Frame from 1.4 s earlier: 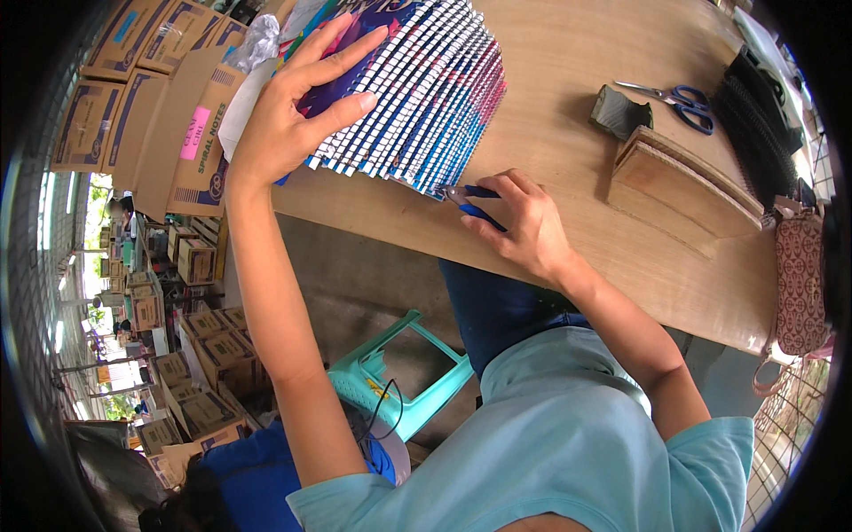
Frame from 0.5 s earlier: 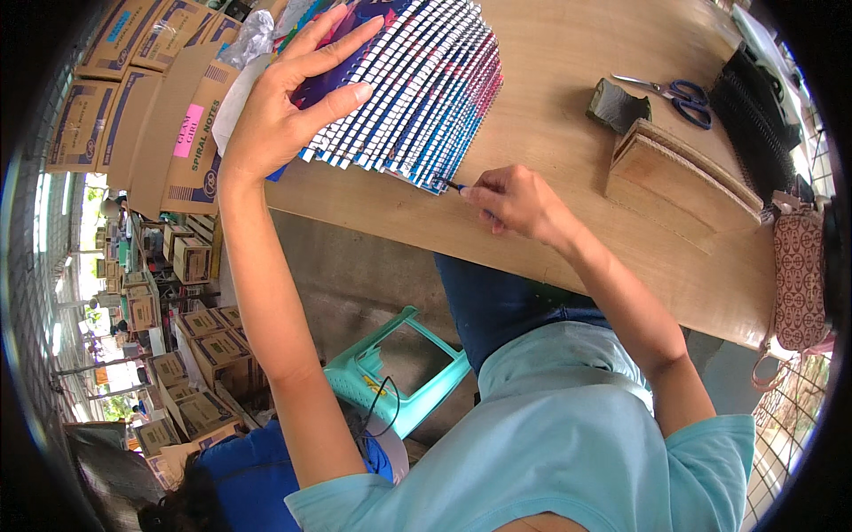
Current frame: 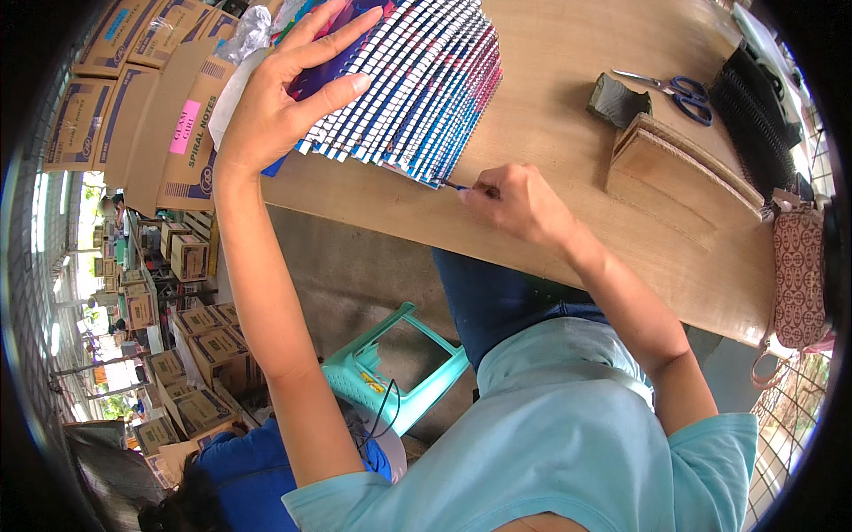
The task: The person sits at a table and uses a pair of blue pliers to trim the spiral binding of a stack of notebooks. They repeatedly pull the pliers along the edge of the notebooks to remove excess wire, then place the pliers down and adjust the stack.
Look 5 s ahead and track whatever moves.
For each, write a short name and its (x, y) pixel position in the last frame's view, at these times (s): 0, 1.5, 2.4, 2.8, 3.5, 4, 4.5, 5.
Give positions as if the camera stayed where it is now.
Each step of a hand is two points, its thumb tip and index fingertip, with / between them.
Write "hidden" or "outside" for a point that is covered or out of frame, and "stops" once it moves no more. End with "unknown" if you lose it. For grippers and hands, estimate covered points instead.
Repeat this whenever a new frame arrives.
blue-handled pliers: (462, 188) (464, 181) (477, 191) (487, 179) (550, 188) stops
stack of Glam Girl spiral notebooks: (394, 73) (393, 75) (392, 78) (392, 80) (376, 73) (427, 62) (401, 55) (368, 68)
right hand: (469, 205)/(481, 196) (477, 190)/(493, 188) (484, 206)/(495, 181) (466, 185)/(494, 181) (488, 106)/(472, 111) (594, 65)/(572, 63) (497, 44)/(468, 56) (436, 11)/(418, 37)

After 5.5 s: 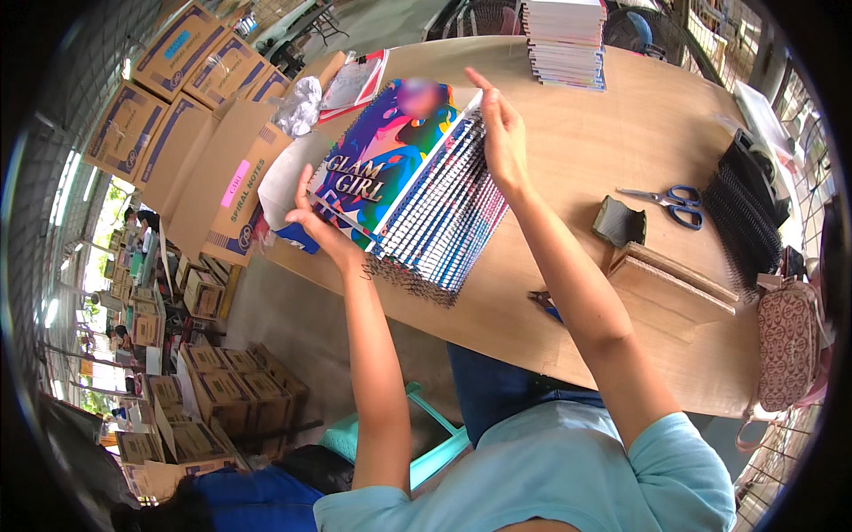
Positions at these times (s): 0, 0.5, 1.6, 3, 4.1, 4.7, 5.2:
blue-handled pliers: (546, 303) (546, 303) (532, 297) (471, 296) (483, 291) (474, 292) (474, 292)
left hand: (281, 218)/(302, 171) (308, 236)/(316, 211) (457, 278)/(427, 286) (446, 298)/(432, 293) stops
right hand: (488, 91)/(472, 79) (488, 111)/(472, 148) (515, 322)/(535, 288) (473, 312)/(487, 286) (475, 304)/(493, 278) (470, 309)/(489, 283) (468, 309)/(487, 284)

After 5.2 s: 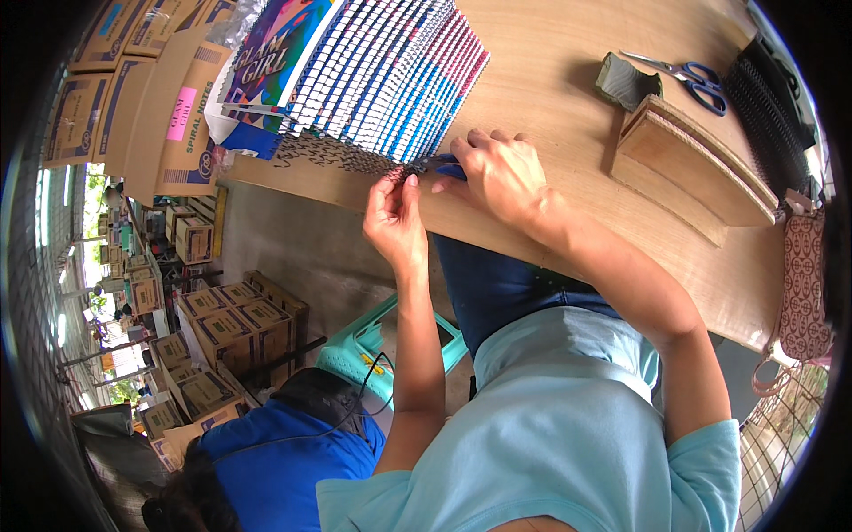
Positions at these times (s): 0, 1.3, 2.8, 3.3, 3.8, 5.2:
blue-handled pliers: (445, 165) (439, 159) (424, 151) (418, 149) (419, 142) (438, 134)
bunch of black wire offcuts: (399, 173) (392, 171) (368, 169) (365, 173) (363, 168) (348, 163)
left hand: (411, 179)/(398, 170) (397, 175)/(388, 167) (372, 170)/(360, 161) (366, 172)/(352, 163) (360, 166)/(347, 157) (340, 170)/(332, 161)
right hand: (443, 190)/(465, 157) (436, 182)/(460, 141) (423, 177)/(446, 139) (417, 176)/(441, 134) (414, 169)/(444, 131) (430, 163)/(458, 123)

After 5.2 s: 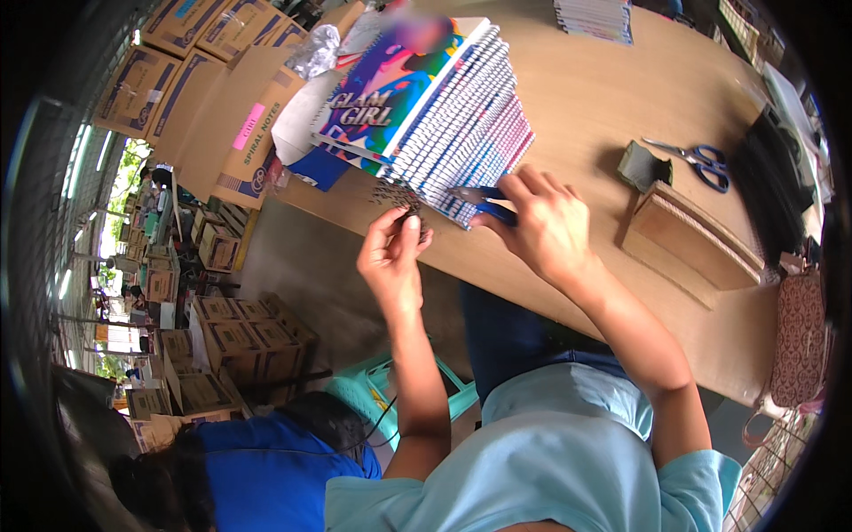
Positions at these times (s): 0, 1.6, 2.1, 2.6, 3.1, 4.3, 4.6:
blue-handled pliers: (487, 201) (453, 196) (452, 198) (459, 196) (452, 195) (491, 190) (458, 189)
bunch of black wire offcuts: (407, 213) (403, 202) (402, 202) (399, 203) (395, 197) hidden hidden
left hand: (400, 217)/(394, 208) (409, 206)/(394, 199) (409, 206)/(395, 198) (408, 207)/(395, 201) (402, 200)/(394, 193) (279, 141)/(257, 136) (402, 194)/(362, 181)
right hand: (478, 224)/(505, 194) (453, 215)/(475, 181) (456, 208)/(476, 182) (460, 212)/(481, 183) (455, 211)/(476, 181) (488, 207)/(507, 176) (464, 209)/(484, 173)

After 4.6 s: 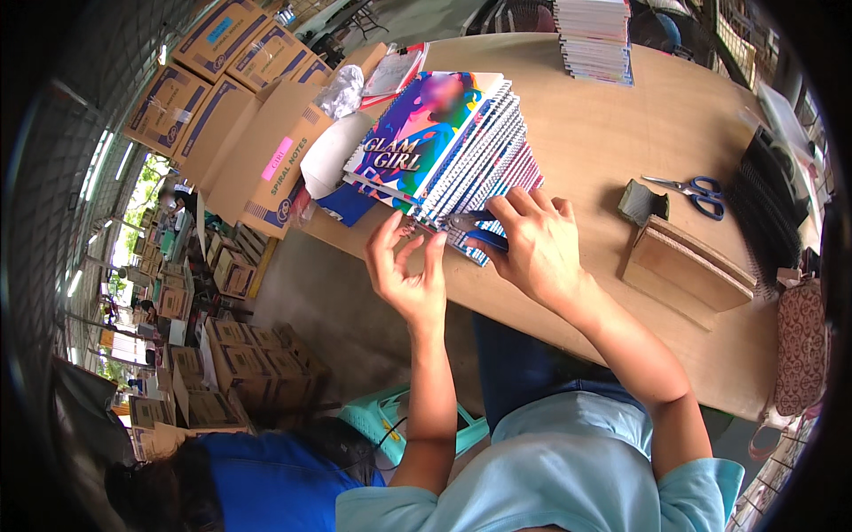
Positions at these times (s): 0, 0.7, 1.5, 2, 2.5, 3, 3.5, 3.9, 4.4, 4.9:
blue-handled pliers: (477, 227) (457, 222) (449, 221) (460, 210) (454, 214) (515, 227) (469, 234) (463, 252) (450, 238) (459, 238)
left hand: (428, 231)/(393, 217) (407, 227)/(392, 214) (406, 227)/(395, 214) (404, 227)/(395, 211) (406, 228)/(396, 211) (309, 174)/(294, 165) (452, 179)/(454, 119) stops
right hand: (481, 245)/(499, 214) (462, 237)/(482, 210) (455, 240)/(475, 212) (457, 232)/(481, 197) (453, 234)/(477, 201) (506, 248)/(511, 218) (461, 253)/(475, 214) (449, 234)/(451, 238) (444, 255)/(455, 234) (454, 253)/(471, 229)

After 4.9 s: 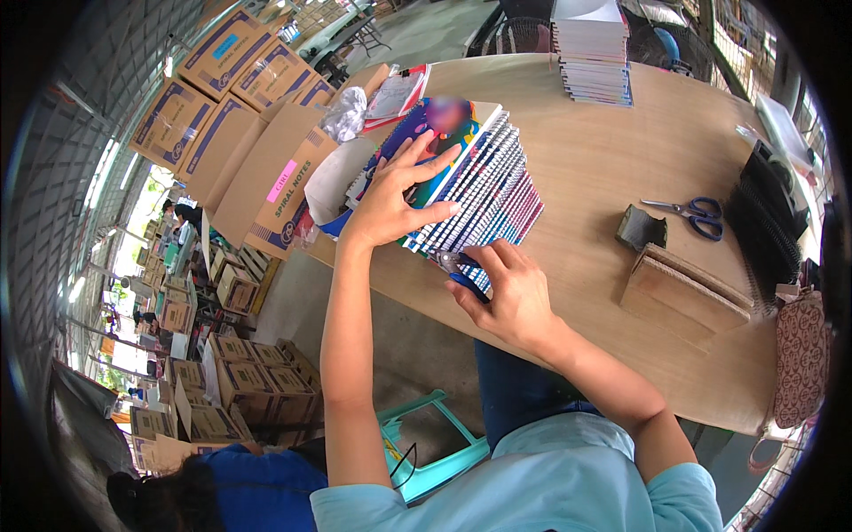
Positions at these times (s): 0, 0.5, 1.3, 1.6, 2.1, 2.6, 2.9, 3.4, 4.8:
blue-handled pliers: (461, 269) (470, 272) (468, 270) (470, 273) (470, 277) (481, 276) (493, 298) (495, 302) (482, 288)
right hand: (456, 283)/(473, 260) (463, 285)/(477, 258) (461, 275)/(469, 278) (462, 283)/(474, 271) (463, 288)/(477, 267) (471, 287)/(487, 269) (469, 280)/(474, 288) (470, 288)/(480, 293) (475, 299)/(489, 278)

